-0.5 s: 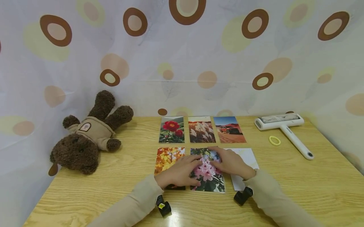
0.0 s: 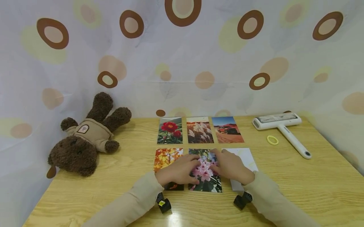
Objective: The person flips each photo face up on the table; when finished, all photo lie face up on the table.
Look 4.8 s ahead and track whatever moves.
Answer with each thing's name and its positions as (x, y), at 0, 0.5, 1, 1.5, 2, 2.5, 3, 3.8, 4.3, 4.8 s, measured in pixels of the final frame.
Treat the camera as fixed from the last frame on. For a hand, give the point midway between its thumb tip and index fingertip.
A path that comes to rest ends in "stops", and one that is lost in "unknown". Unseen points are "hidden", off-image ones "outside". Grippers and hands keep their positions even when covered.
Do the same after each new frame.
left hand: (205, 169) (227, 170) (241, 177) (240, 175) (234, 151) (235, 150) (237, 147) (248, 167) (245, 177) (242, 177)
right hand: (214, 158) (231, 157) (243, 155) (244, 156) (243, 152) (240, 151) (247, 142) (250, 150) (250, 157) (246, 161)

